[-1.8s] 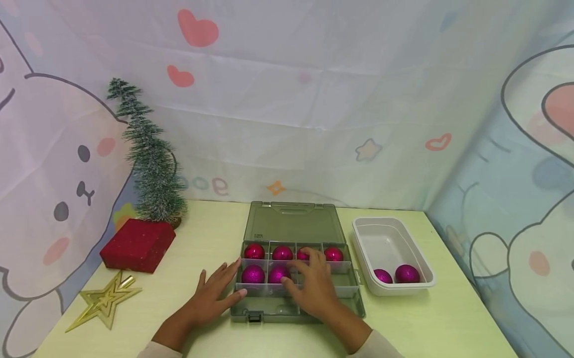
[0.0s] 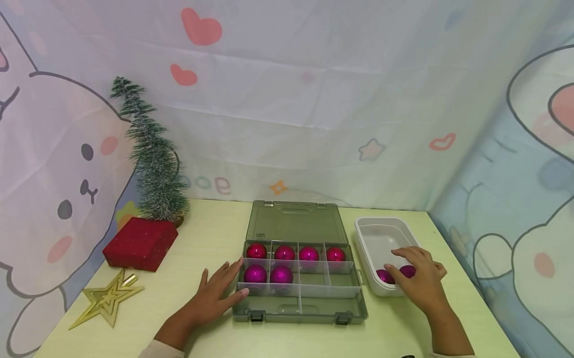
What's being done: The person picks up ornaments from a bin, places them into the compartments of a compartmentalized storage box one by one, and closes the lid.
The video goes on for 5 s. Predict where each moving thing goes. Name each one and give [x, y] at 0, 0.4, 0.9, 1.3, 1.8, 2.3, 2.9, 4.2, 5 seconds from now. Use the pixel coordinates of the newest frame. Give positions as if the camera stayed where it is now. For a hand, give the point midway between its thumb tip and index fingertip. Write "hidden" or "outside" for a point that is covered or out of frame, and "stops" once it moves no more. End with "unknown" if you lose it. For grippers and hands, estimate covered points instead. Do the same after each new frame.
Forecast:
magenta ball ornament: [408, 272] [408, 272] [409, 274] [409, 274] [409, 274] [409, 272] [404, 258] [398, 252] [375, 249]
right hand: [381, 254] [393, 258] [400, 261] [399, 262] [398, 264] [401, 261] [396, 252] [384, 250] [368, 247]

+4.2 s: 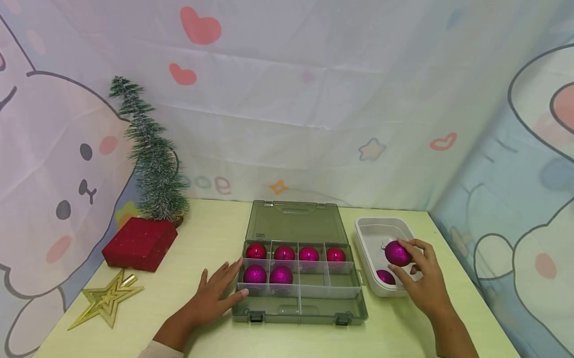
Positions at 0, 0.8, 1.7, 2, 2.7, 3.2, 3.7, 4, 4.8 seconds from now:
magenta ball ornament: [398, 253] [375, 250] [333, 258] [323, 264] [319, 267] [316, 271] [315, 272] [315, 272] [311, 276]
right hand: [385, 250] [368, 247] [331, 254] [321, 259] [318, 262] [316, 265] stops

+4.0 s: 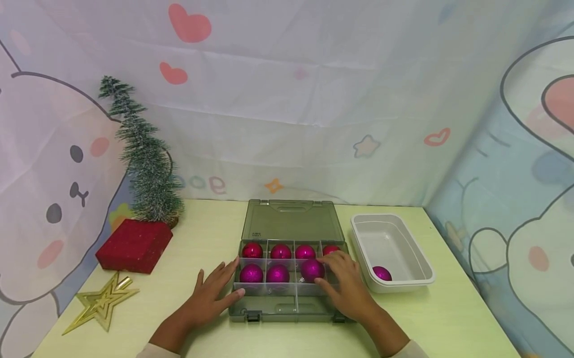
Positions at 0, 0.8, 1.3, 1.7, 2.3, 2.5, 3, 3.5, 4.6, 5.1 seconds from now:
right hand: [312, 264] [313, 265] [322, 261] [346, 253] [371, 254] [372, 255] [373, 258] [371, 263] [371, 264] [375, 255]

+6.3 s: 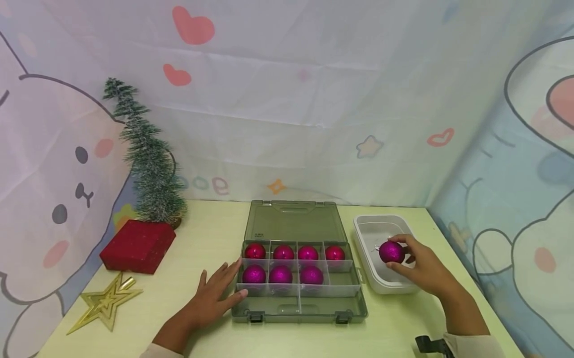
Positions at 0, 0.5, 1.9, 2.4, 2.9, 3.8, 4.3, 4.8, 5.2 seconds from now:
magenta ball ornament: [391, 253] [387, 251] [351, 263] [347, 268] [344, 271] [343, 274] [342, 275] stops
right hand: [381, 248] [377, 247] [350, 258] [345, 262] [343, 264] [340, 265] [339, 268] [339, 268] [344, 264]

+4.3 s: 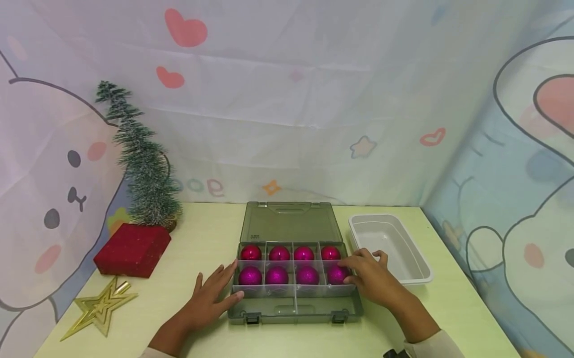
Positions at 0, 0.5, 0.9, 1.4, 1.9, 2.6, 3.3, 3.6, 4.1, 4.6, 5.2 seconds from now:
right hand: [335, 267] [335, 268] [339, 263] [347, 260] [348, 260] [326, 241] [326, 238] [327, 238] [331, 237] stops

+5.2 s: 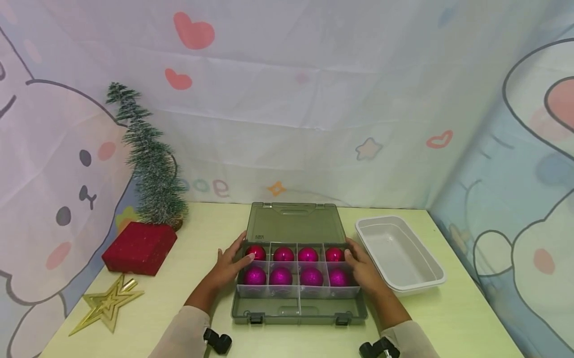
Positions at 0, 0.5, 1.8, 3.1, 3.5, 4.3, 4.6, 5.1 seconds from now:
translucent gray storage box lid: [295, 223] [295, 217] [298, 207] [298, 215] [299, 224] [299, 245] [297, 253] [296, 267]
left hand: [249, 238] [250, 238] [248, 236] [247, 227] [240, 225] [237, 241] [239, 250] [240, 266]
right hand: [340, 240] [339, 241] [342, 239] [340, 229] [350, 227] [356, 247] [354, 253] [352, 267]

